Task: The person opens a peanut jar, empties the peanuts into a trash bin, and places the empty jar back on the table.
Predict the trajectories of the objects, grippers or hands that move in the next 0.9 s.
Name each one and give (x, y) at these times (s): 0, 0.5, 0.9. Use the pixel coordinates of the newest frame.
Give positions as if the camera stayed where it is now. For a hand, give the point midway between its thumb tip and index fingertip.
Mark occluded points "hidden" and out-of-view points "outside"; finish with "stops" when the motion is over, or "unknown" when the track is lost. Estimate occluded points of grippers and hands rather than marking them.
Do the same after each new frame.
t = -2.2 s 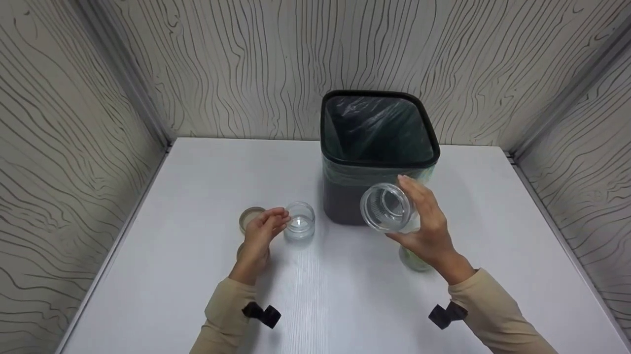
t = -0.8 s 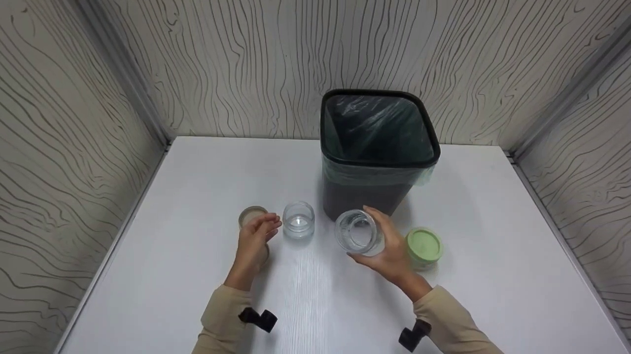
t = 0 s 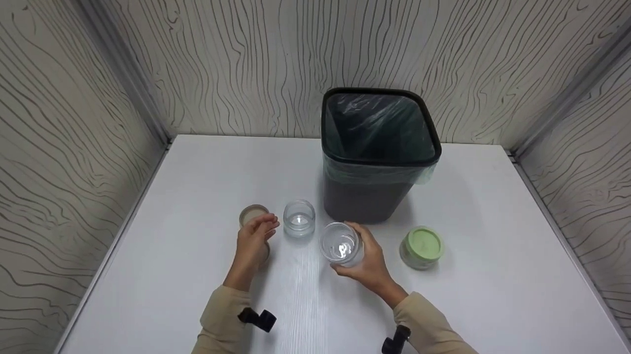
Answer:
empty clear jar: (341, 244) (330, 251) (325, 252)
right hand: (346, 252) (336, 259) (329, 260)

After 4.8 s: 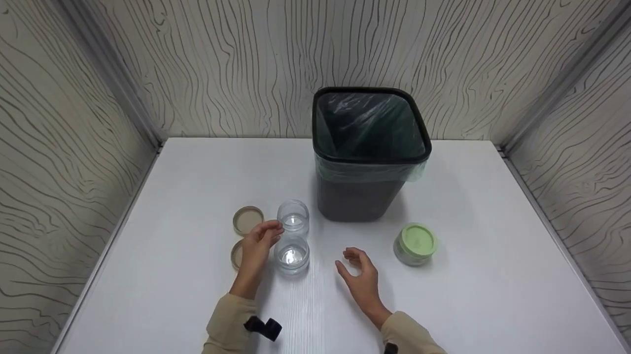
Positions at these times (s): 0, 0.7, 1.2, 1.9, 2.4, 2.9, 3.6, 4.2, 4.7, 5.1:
clear peanut jar: (414, 254) (414, 254) (414, 254) (407, 247) (408, 248) (408, 249) (389, 250) (372, 247) (357, 243) (346, 244)
green jar lid: (418, 240) (418, 240) (418, 240) (416, 238) (416, 239) (415, 239) (397, 240) (383, 236) (370, 231) (362, 233)
left hand: (285, 235) (292, 239) (301, 241) (307, 245) (311, 247) (313, 248) (317, 249) (325, 248) (338, 249) (347, 253)
right hand: (347, 264) (380, 258) (400, 247) (418, 243) (422, 244) (420, 245) (402, 245) (386, 242) (374, 236) (365, 239)

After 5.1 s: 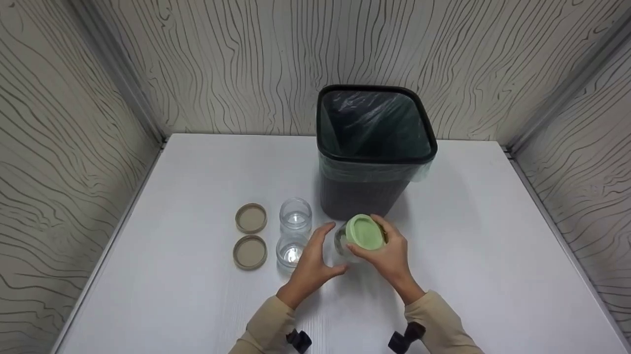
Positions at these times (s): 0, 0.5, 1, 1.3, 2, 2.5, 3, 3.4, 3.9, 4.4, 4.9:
clear peanut jar: (349, 244) (341, 247) (332, 248) (333, 247) (334, 252) stops
green jar lid: (365, 233) (356, 238) (352, 244) (353, 244) (352, 248) (351, 251) (352, 251) (352, 250) (354, 251) (357, 251) (359, 250)
left hand: (349, 253) (355, 253) (347, 256) (347, 256) (347, 261) (347, 264) stops
right hand: (368, 239) (359, 243) (356, 249) (356, 249) (354, 255) (354, 259) (355, 258) (353, 257) (355, 259) (359, 258) (360, 257)

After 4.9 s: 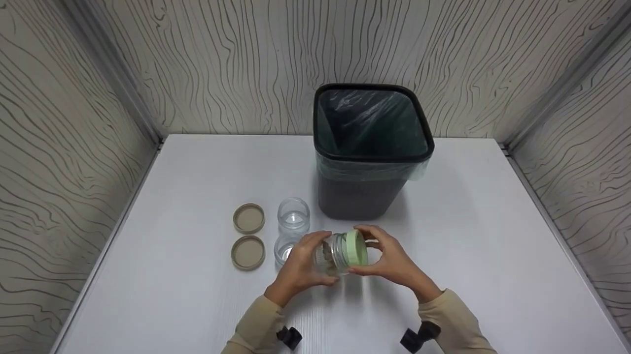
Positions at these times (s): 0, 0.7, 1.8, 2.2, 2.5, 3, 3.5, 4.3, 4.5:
clear peanut jar: (331, 254) (329, 250) (328, 251) (328, 250) (329, 250) (328, 250) (328, 250) (326, 244) (325, 241)
green jar lid: (357, 249) (373, 245) (382, 244) (384, 243) (384, 246) stops
left hand: (342, 265) (337, 260) (336, 260) (336, 260) (337, 261) (335, 260) (336, 260) (333, 254) (333, 251)
right hand: (359, 256) (375, 254) (383, 251) (385, 250) (386, 252) (387, 255) (387, 256) (389, 255) (393, 245)

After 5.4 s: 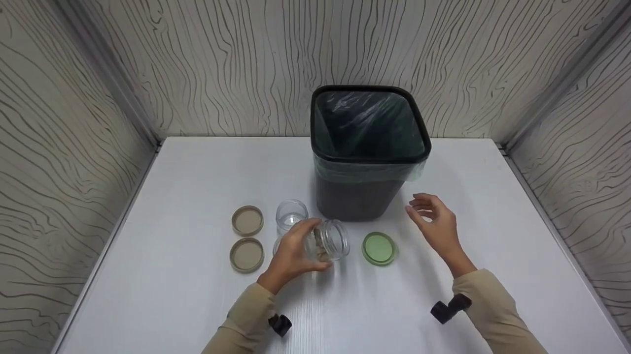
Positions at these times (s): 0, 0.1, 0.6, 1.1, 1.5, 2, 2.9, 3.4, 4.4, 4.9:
clear peanut jar: (325, 242) (326, 241) (325, 241) (325, 241) (324, 241) (323, 240) (312, 224) (302, 211) (291, 182) (290, 173)
left hand: (333, 251) (333, 251) (332, 250) (333, 251) (332, 250) (330, 250) (319, 234) (309, 220) (298, 190) (297, 181)
right hand: (417, 211) (420, 207) (428, 190) (434, 175) (434, 163) (432, 158) stops

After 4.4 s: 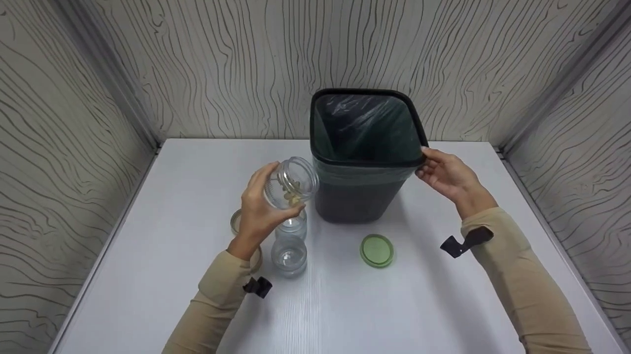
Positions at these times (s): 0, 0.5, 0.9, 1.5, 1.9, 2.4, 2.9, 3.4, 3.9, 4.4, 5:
clear peanut jar: (291, 184) (289, 175) (287, 163) (293, 144) (298, 130) (308, 117) (312, 117) (317, 117) (322, 119) stops
left hand: (298, 192) (296, 183) (295, 170) (300, 152) (304, 140) (312, 127) (317, 124) (314, 113) (320, 112) stops

